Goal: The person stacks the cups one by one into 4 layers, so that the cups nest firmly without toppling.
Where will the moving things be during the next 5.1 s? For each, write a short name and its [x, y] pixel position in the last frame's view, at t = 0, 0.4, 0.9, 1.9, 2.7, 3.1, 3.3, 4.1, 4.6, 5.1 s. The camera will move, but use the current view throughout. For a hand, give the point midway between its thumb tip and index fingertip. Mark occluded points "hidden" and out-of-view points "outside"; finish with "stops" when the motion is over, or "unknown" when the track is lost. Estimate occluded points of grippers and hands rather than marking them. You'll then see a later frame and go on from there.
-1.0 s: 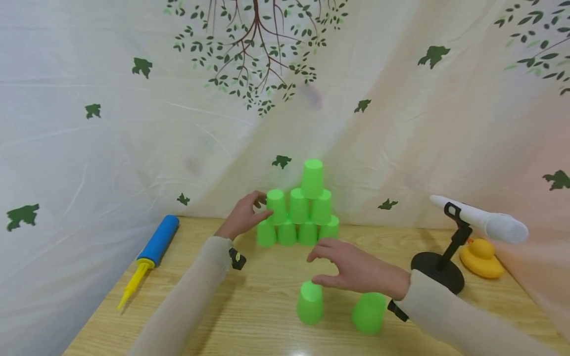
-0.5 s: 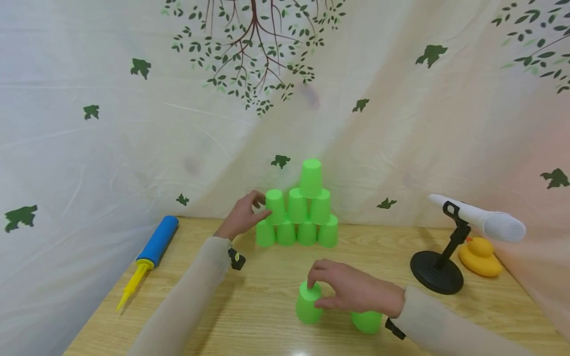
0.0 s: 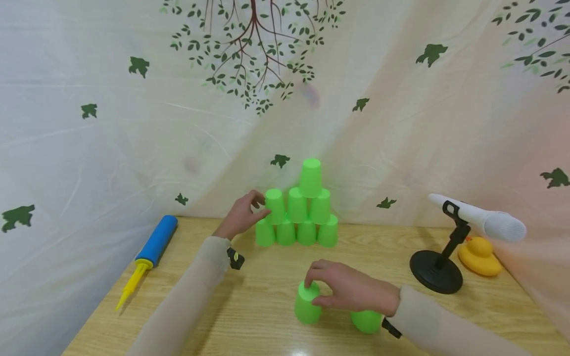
green plastic cup: [308, 304] [304, 290] [300, 235] [286, 175] stops
right hand: [311, 297] [308, 282] [308, 227] [286, 165] [282, 166] [281, 168] [282, 168] [284, 167] [289, 166] [301, 169]

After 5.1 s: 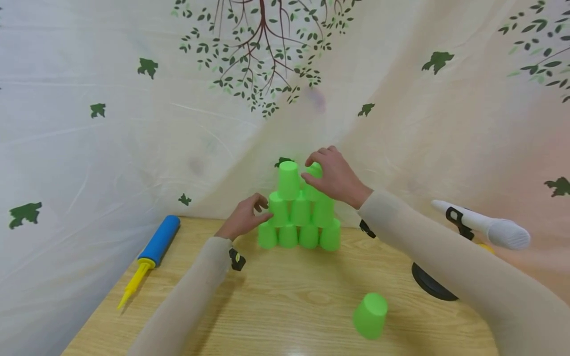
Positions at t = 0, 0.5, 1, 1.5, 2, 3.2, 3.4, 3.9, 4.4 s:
green plastic cup: [371, 315] [371, 315] [371, 315] [371, 315] [372, 317] [360, 250] [355, 237] [329, 173] [306, 147]
right hand: [306, 172] [320, 188] [336, 235] [361, 291] [373, 311] [365, 243] [361, 228] [331, 164] [305, 134]

